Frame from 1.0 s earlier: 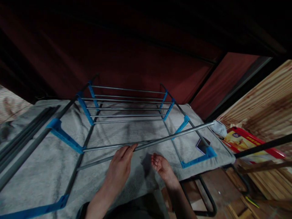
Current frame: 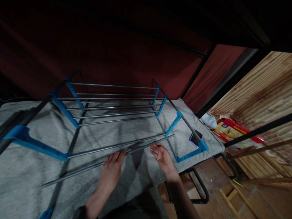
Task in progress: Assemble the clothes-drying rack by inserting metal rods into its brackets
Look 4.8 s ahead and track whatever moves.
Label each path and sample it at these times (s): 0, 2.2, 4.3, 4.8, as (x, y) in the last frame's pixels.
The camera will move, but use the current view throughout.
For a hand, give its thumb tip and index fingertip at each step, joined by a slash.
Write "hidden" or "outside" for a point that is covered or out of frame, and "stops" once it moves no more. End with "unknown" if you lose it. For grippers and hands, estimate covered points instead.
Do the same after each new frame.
grey metal rod: (124, 155) (123, 151) stops
left hand: (114, 162)/(125, 152) (73, 176)/(66, 173) unknown
right hand: (156, 147)/(158, 146) (158, 137)/(159, 137) (157, 136)/(159, 136) (157, 133)/(160, 135)

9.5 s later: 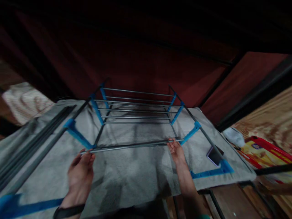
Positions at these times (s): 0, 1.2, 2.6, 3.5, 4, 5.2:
right hand: (172, 140)/(174, 140) (111, 139)/(105, 140) (84, 144)/(85, 145) (89, 147)/(89, 148) (89, 148)/(92, 148) unknown

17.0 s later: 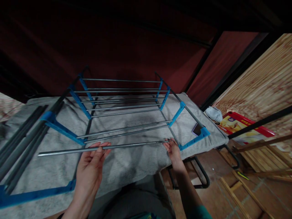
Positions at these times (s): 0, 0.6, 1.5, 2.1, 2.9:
grey metal rod: (116, 147) (107, 125) (133, 142) (132, 147) (135, 145)
left hand: (105, 146)/(99, 145) (130, 142)/(131, 140) (115, 151)/(123, 146) (114, 154)/(117, 150) (90, 159)/(91, 159)
right hand: (168, 141)/(171, 140) (139, 153)/(140, 150) (161, 138)/(162, 137) (167, 132)/(169, 134) (169, 135)/(174, 134)

